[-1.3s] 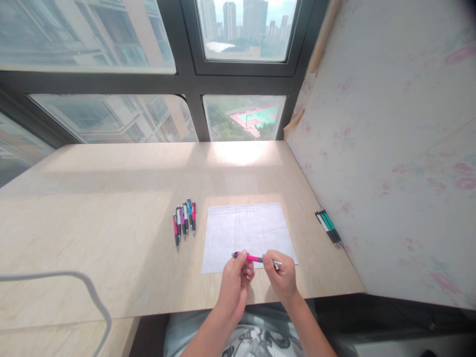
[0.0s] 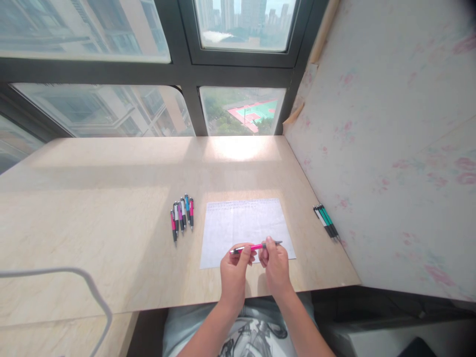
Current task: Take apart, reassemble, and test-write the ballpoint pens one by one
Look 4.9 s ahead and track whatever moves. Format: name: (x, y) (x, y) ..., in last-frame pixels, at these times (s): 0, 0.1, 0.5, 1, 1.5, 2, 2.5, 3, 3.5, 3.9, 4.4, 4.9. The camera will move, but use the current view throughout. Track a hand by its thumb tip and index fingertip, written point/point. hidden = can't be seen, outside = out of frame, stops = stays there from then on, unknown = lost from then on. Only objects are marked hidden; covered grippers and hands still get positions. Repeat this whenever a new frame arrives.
pink pen barrel: (248, 249) (247, 252) (245, 259) (243, 248) (238, 247) (238, 249) (237, 246) stops
black pen grip section: (271, 244) (269, 244) (268, 250) (269, 249) (262, 247) (260, 252) (260, 250) (258, 248) stops
left hand: (249, 247)/(252, 249) (255, 253)/(254, 247) (254, 260)/(258, 256) (246, 242)/(255, 248) (240, 242)/(247, 244) (242, 244)/(246, 255) (244, 247)/(245, 246) stops
right hand: (268, 238)/(268, 261) (267, 238)/(267, 260) (266, 238)/(266, 266) (262, 241)/(261, 263) (258, 252)/(255, 247) (261, 249)/(256, 252) (258, 251)/(258, 252) (260, 251)/(260, 244) (260, 251)/(260, 245) (261, 246)/(259, 251) (262, 244)/(259, 250) (262, 242)/(259, 254)

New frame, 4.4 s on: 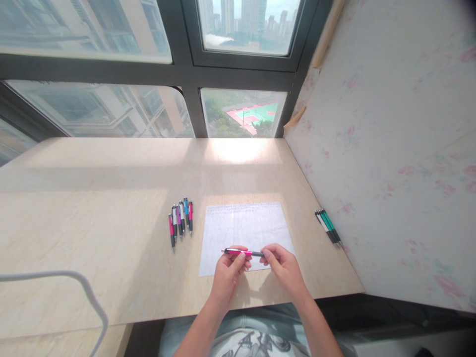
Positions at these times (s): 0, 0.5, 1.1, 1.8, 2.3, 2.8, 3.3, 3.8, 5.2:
right hand: (265, 251)/(261, 257) (264, 249)/(261, 261) (264, 253)/(264, 256) (265, 255)/(264, 250) (265, 254)/(265, 253) (265, 255)/(263, 256) (266, 252)/(266, 267) (267, 254)/(264, 262) (267, 258)/(266, 257)

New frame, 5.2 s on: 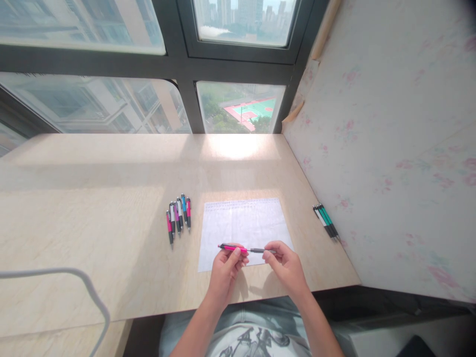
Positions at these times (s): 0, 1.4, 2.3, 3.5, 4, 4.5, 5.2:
pink pen barrel: (234, 248) (229, 244) (227, 244) (228, 245) (226, 245) (224, 245) (220, 248)
black pen grip section: (260, 251) (276, 234) (267, 222) stops
small pen spring: hidden (260, 241) (256, 244) (257, 248) (257, 251) (269, 244) (262, 222)
left hand: (240, 249)/(242, 248) (234, 246)/(234, 242) (233, 247)/(233, 243) (237, 246)/(234, 243) (235, 245)/(233, 243) (232, 247)/(229, 243) (229, 249)/(226, 245)
right hand: (265, 253)/(265, 252) (279, 241)/(277, 239) (269, 227)/(270, 225) (261, 247)/(260, 258) (261, 251)/(260, 257) (271, 246)/(268, 248) (264, 229)/(263, 228)

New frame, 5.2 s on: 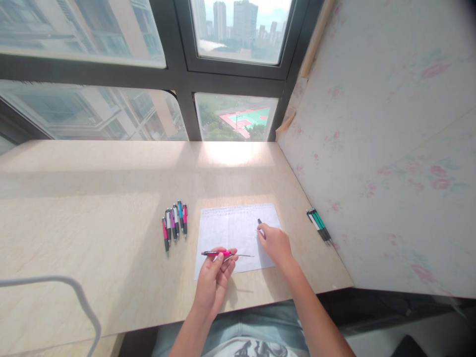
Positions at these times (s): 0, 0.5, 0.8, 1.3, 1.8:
thin ink refill: (242, 255) (237, 252) (239, 252) (245, 255) (258, 239)
right hand: (261, 234)/(259, 233) (260, 231)/(257, 227) (256, 237)/(252, 243) (259, 259)/(256, 263) (264, 245)/(264, 253)

